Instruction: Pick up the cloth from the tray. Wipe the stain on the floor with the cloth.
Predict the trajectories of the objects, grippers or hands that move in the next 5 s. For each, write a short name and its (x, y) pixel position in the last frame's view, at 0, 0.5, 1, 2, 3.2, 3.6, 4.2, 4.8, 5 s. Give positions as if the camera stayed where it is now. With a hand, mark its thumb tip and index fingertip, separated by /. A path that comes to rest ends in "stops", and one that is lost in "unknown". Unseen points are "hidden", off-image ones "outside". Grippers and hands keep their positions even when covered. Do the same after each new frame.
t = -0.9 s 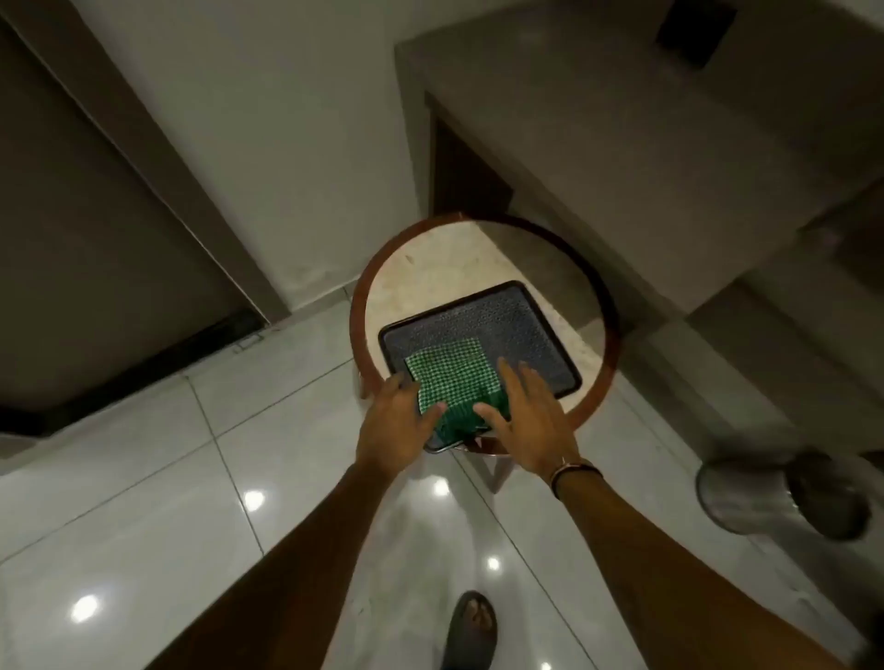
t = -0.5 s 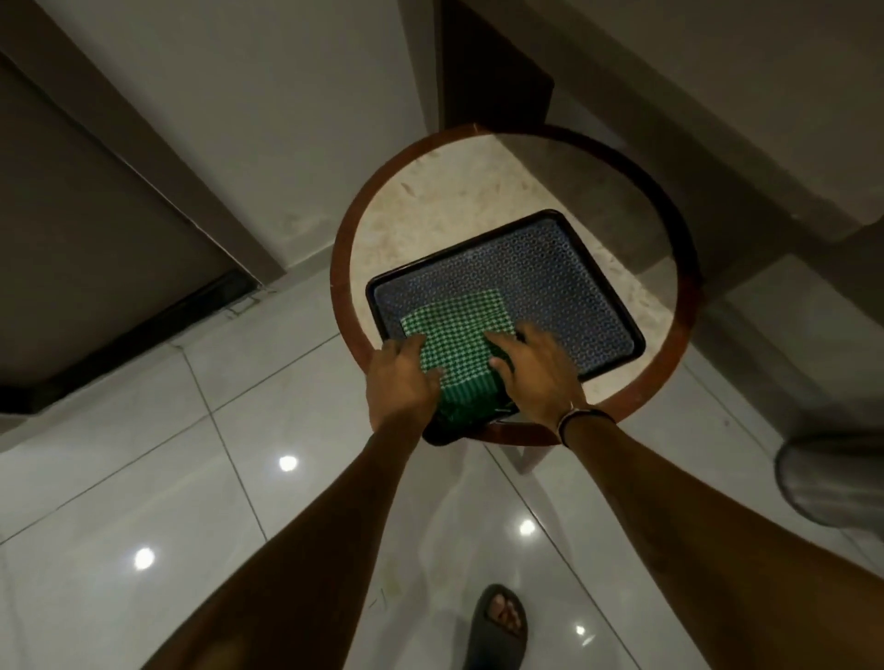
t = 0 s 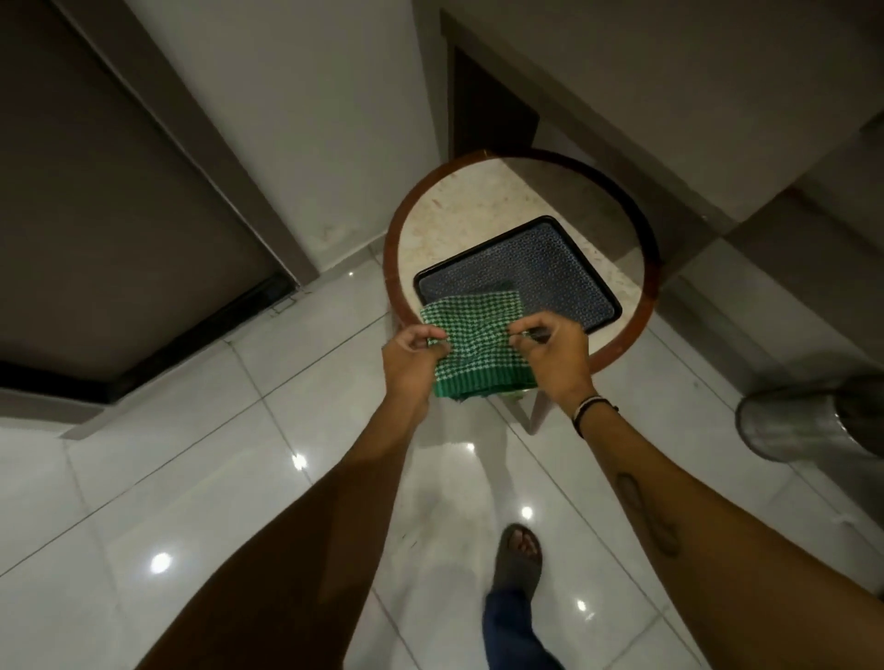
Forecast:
green checkered cloth: (477, 343) outside outside (402, 617) (477, 555) (487, 558) (465, 529) (410, 532) (442, 575)
left hand: (448, 355)/(446, 340) (114, 655)/(125, 575) outside (374, 601)/(374, 601) (371, 589)/(361, 557) (370, 589)/(359, 558) (369, 587)/(358, 557) (346, 555)/(329, 531) (347, 556)/(330, 533)
right hand: (514, 346)/(513, 339) outside/(325, 594) outside (433, 624)/(436, 598) (464, 540)/(487, 529) (472, 539)/(497, 530) (447, 513)/(470, 499) (392, 529)/(405, 505) (424, 567)/(439, 542)

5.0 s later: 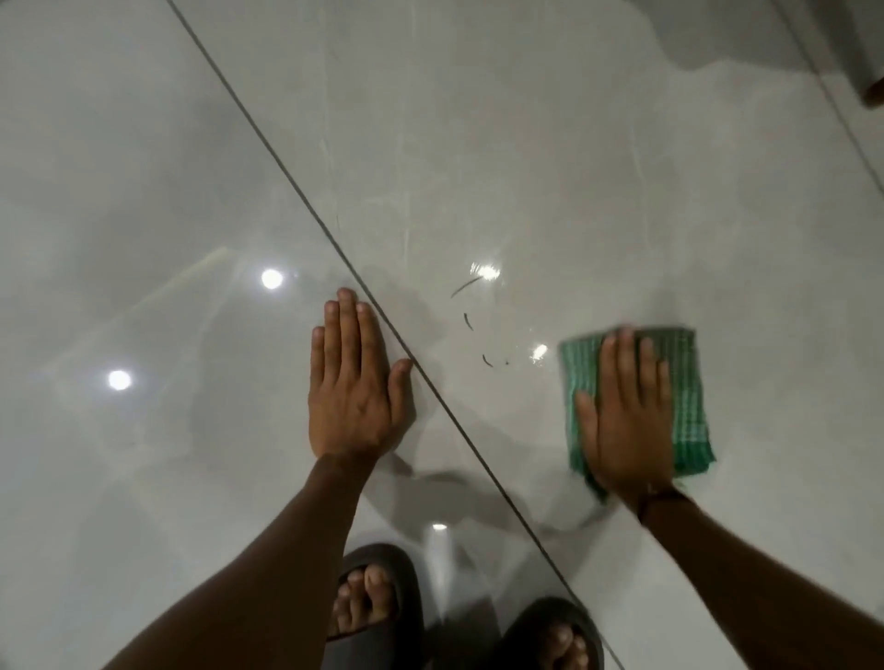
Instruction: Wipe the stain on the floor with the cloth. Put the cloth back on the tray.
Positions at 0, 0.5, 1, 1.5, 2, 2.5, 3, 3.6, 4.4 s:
green checkered cloth: (637, 403) (603, 359) (631, 301) (670, 273) (677, 323) (698, 365) (537, 410) hidden hidden
left hand: (399, 356)/(355, 301) (397, 354)/(357, 301) (397, 356)/(356, 302) (420, 371)/(398, 312) (428, 371)/(410, 311) (425, 368)/(412, 311) (498, 400)/(460, 378) unknown
right hand: (587, 387)/(619, 336) (551, 346)/(581, 291) (582, 265)/(635, 230) (631, 237)/(683, 201) (630, 283)/(683, 249) (649, 320)/(705, 294) (570, 394)/(619, 350) unknown

